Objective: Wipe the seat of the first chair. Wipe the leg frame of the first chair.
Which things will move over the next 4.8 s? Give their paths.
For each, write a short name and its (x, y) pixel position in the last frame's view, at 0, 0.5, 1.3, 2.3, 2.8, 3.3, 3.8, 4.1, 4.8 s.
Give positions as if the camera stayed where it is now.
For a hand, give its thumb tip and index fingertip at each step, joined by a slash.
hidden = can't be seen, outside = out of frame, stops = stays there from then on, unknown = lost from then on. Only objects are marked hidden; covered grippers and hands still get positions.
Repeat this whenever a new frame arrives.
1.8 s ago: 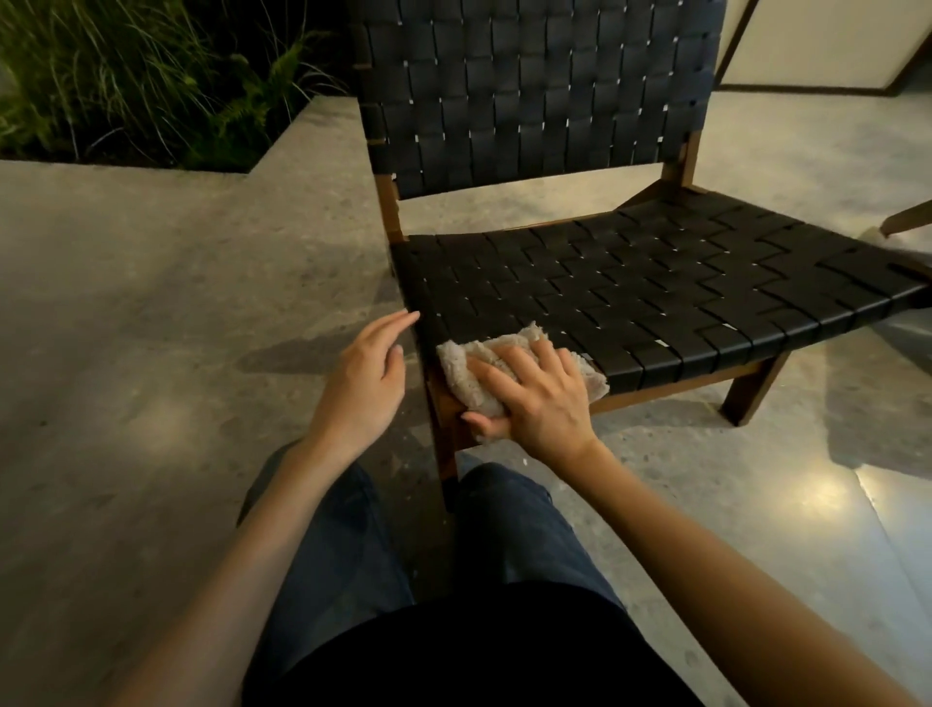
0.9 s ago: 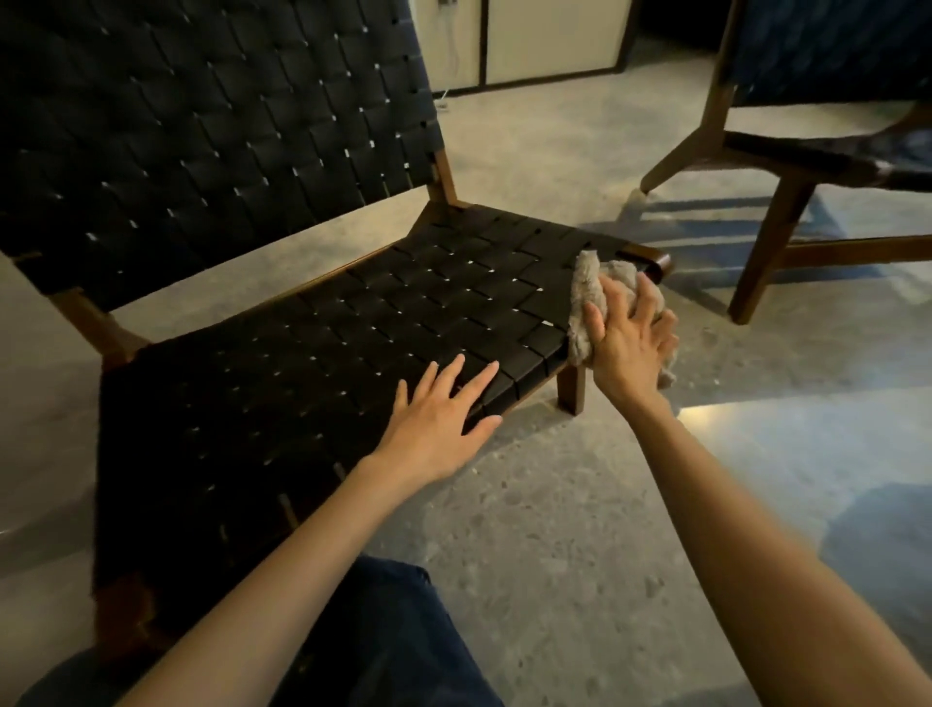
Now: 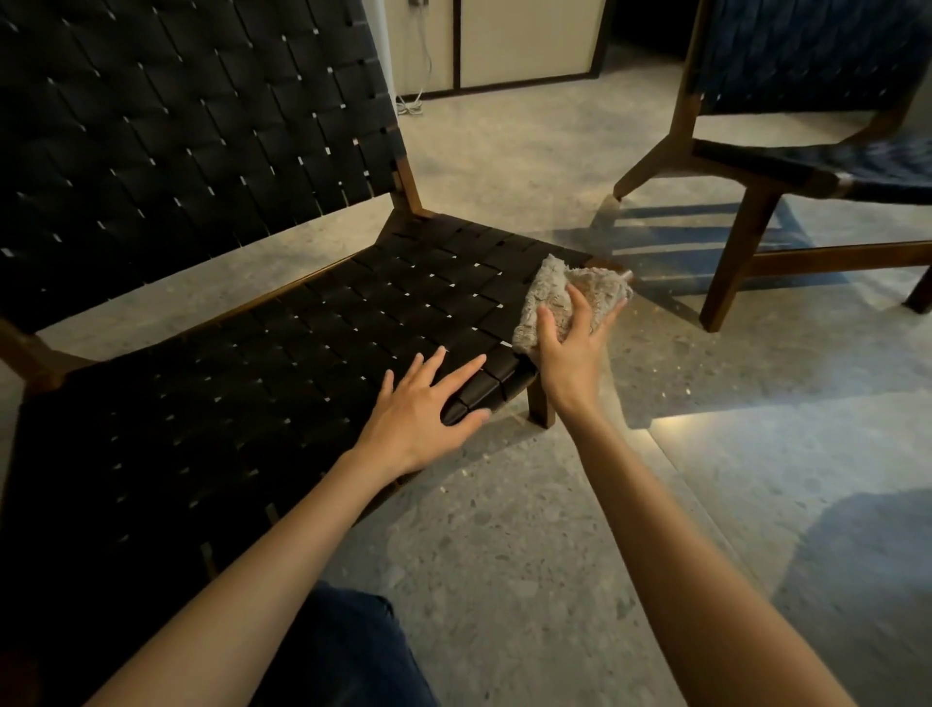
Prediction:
gray fluffy cleaning cloth: (568, 300) (466, 378) (147, 583) outside (305, 705) outside (240, 706) (219, 674) (229, 657)
left hand: (486, 408)/(481, 351) (366, 495)/(361, 426) (76, 582)/(34, 496) outside outside outside outside (180, 683)/(155, 674) (230, 683)/(219, 651)
right hand: (541, 305)/(563, 282) (429, 398)/(438, 386) (87, 565)/(77, 551) (237, 673)/(246, 652) (294, 647)/(312, 615) outside (271, 650)/(278, 624) (242, 624)/(262, 610) (233, 668)/(239, 633)

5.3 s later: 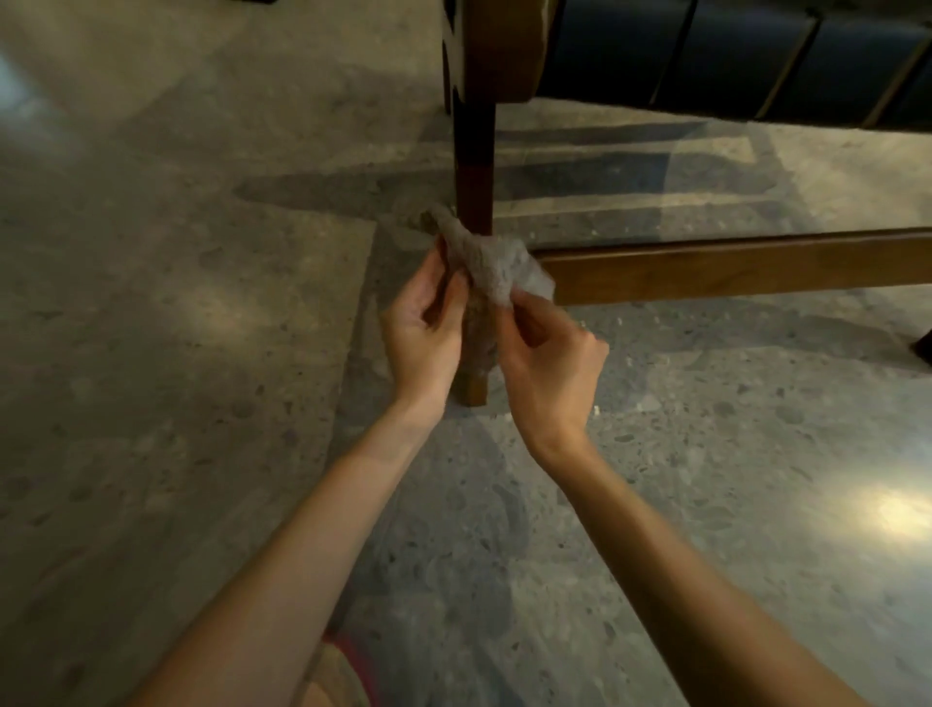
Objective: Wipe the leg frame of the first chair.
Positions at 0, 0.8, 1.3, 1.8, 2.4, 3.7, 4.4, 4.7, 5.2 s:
gray fluffy cleaning cloth: (488, 277) (461, 150) (497, 260) (542, 250) (581, 270) (842, 251) (629, 271) (830, 253) outside
left hand: (460, 280)/(437, 242) (455, 175)/(448, 127) (482, 312)/(463, 271) (531, 312)/(537, 253) (572, 319)/(546, 257) (798, 297)/(818, 222) (596, 297)/(583, 240) (799, 281)/(807, 213) (908, 274)/outside
right hand: (504, 300)/(499, 300) (487, 181)/(475, 163) (517, 294)/(505, 272) (598, 278)/(610, 226) (585, 277)/(593, 232) (819, 267)/(861, 227) (655, 282)/(655, 244) (830, 271)/(851, 224) outside

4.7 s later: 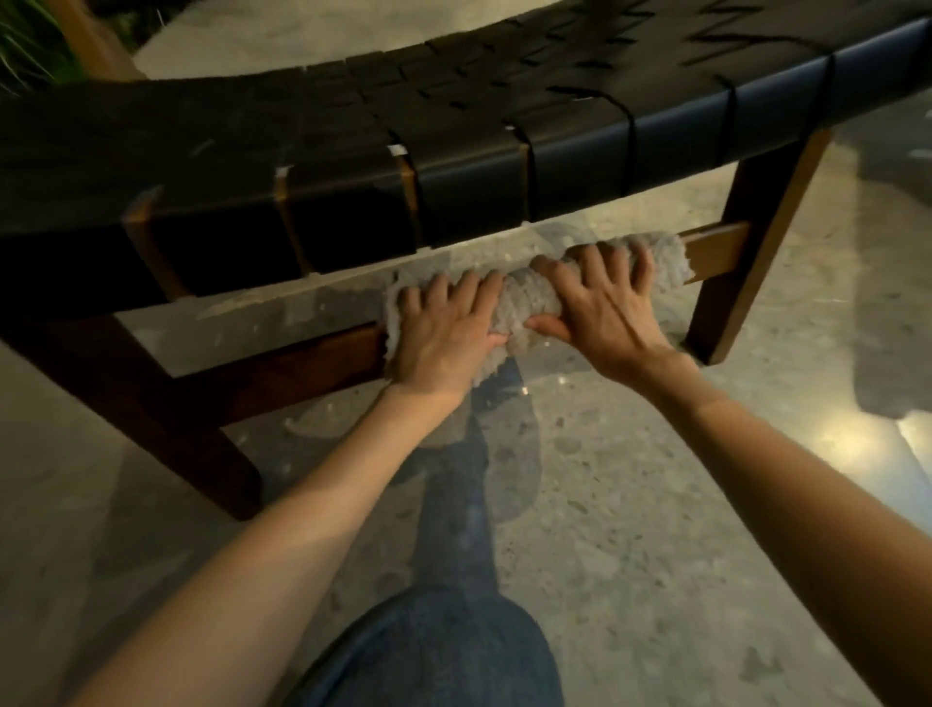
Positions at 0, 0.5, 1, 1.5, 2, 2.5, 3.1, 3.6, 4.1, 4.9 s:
gray fluffy cleaning cloth: (524, 297) (634, 270) (407, 327) (301, 375) (427, 483) (436, 400) (347, 401) (376, 389) (568, 329) (577, 327)
left hand: (504, 329)/(491, 264) (607, 298)/(609, 223) (382, 383)/(367, 314) (253, 378)/(253, 353) (387, 449)/(382, 432) (404, 434)/(396, 406) (284, 418)/(295, 401) (297, 418)/(322, 395) (501, 350)/(522, 336) (513, 354)/(514, 336)
right hand: (522, 317)/(542, 262) (623, 277)/(656, 235) (414, 356)/(425, 288) (358, 347)/(327, 314) (475, 440)/(473, 419) (478, 405)/(472, 409) (373, 405)/(430, 381) (403, 399)/(440, 364) (595, 334)/(617, 297) (598, 335)/(624, 296)

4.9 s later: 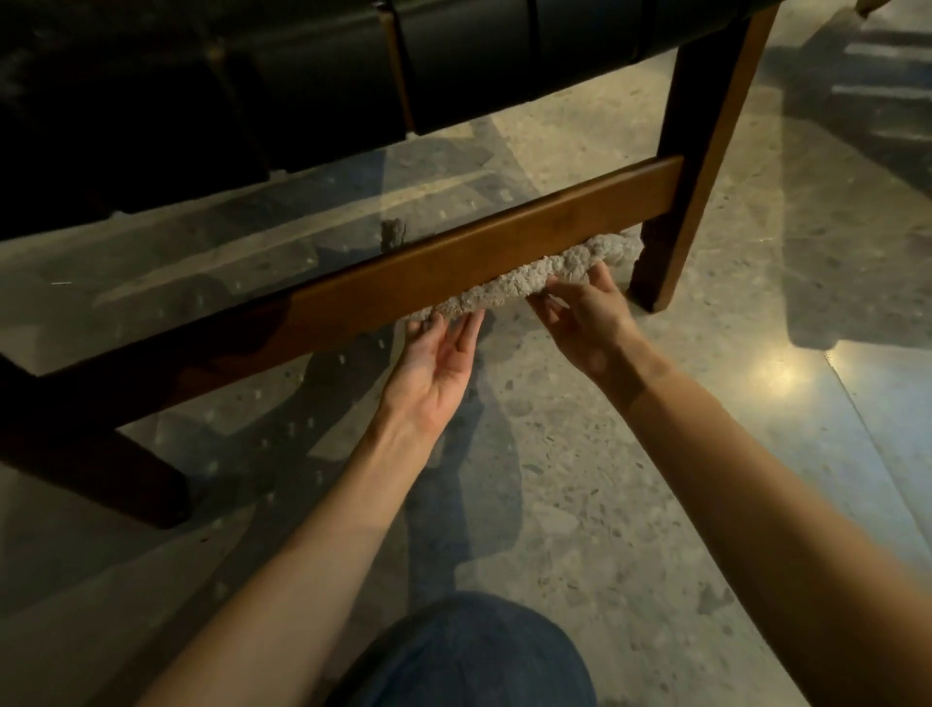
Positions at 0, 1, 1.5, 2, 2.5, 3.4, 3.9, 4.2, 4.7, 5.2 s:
gray fluffy cleaning cloth: (517, 281) (303, 394) (632, 314) (748, 274) (717, 254) (682, 252) (652, 258) (644, 253) (625, 275) (750, 241)
left hand: (451, 315)/(453, 297) (234, 416)/(247, 411) (538, 374)/(542, 365) (715, 309)/(685, 255) (692, 226)/(704, 210) (674, 216)/(673, 194) (644, 210)/(656, 184) (619, 209)/(647, 159) (613, 212)/(644, 159) (691, 265)/(689, 202)
right hand: (540, 288)/(563, 243) (346, 372)/(358, 344) (686, 293)/(707, 252) (783, 293)/(789, 251) (759, 258)/(878, 162) (737, 175)/(736, 150) (667, 239)/(694, 193) (671, 229)/(696, 192) (652, 269)/(660, 237) (798, 198)/(765, 171)

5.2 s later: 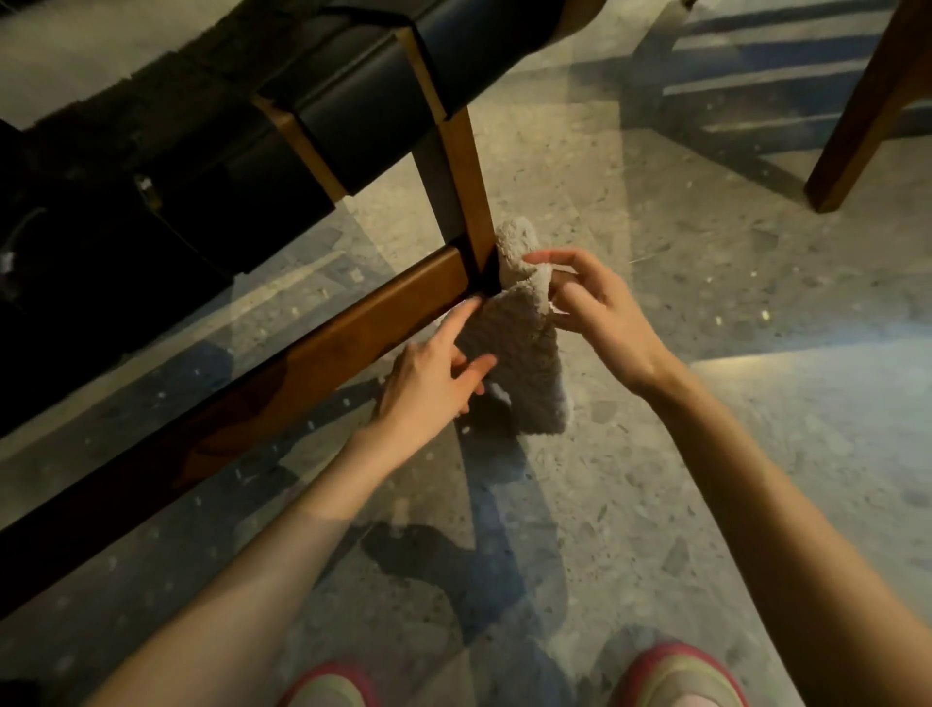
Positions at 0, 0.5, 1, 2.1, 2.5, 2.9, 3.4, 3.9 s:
gray fluffy cleaning cloth: (521, 335) (465, 265) (441, 187) (472, 265) (435, 259) (437, 268) (443, 250) (505, 322)
left hand: (491, 355)/(477, 289) (427, 240)/(415, 210) (450, 220)/(395, 162) (466, 317)/(465, 222) (439, 312)/(409, 234) (437, 311)/(446, 250) (427, 293)/(426, 241) (511, 348)/(512, 306)
right hand: (549, 289)/(520, 261) (522, 231)/(536, 189) (470, 157)/(474, 113) (508, 278)/(488, 263) (468, 245)/(493, 181) (480, 284)/(482, 246) (466, 241)/(484, 187) (559, 331)/(559, 318)

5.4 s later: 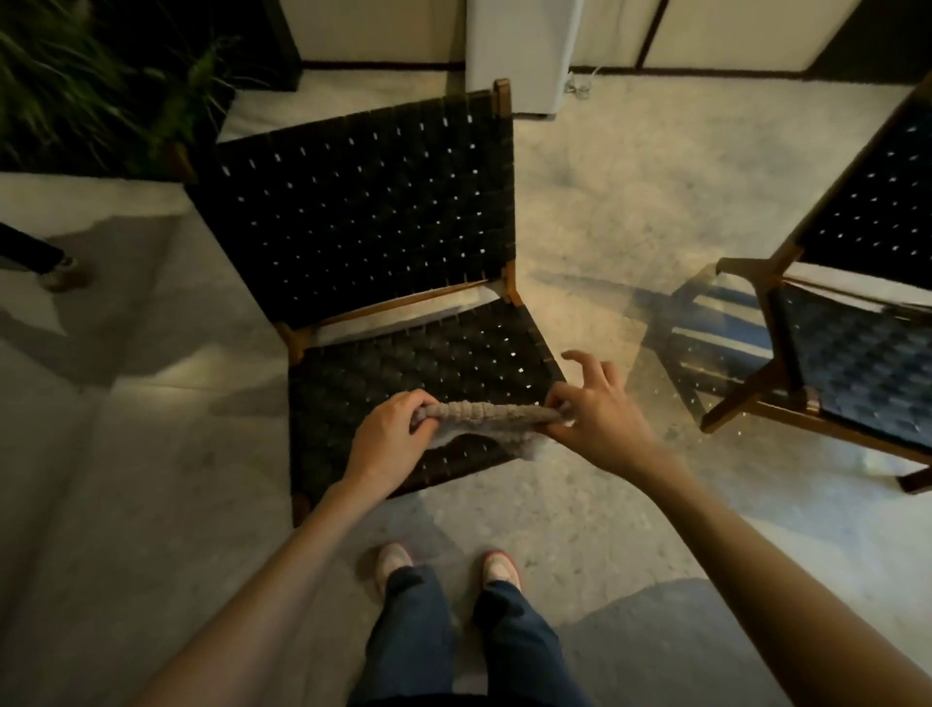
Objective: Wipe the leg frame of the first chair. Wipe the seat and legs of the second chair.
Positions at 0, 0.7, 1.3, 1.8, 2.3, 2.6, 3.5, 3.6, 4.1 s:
gray fluffy cleaning cloth: (488, 426) (165, 364) (141, 202) (209, 184) (188, 282) (201, 358) (283, 484) (285, 488) (295, 478)
left hand: (437, 417)/(440, 408) (131, 333)/(133, 336) (130, 184)/(153, 182) (202, 186)/(229, 182) (206, 258)/(224, 268) (230, 325)/(240, 332) (301, 462)/(311, 462) (301, 462)/(311, 462) (293, 459)/(303, 461)
right hand: (535, 425)/(544, 409) (210, 358)/(213, 352) (144, 188)/(167, 193) (221, 171)/(230, 174) (202, 289)/(205, 291) (215, 377)/(220, 377) (270, 533)/(276, 537) (276, 530)/(285, 535) (311, 523)/(320, 517)

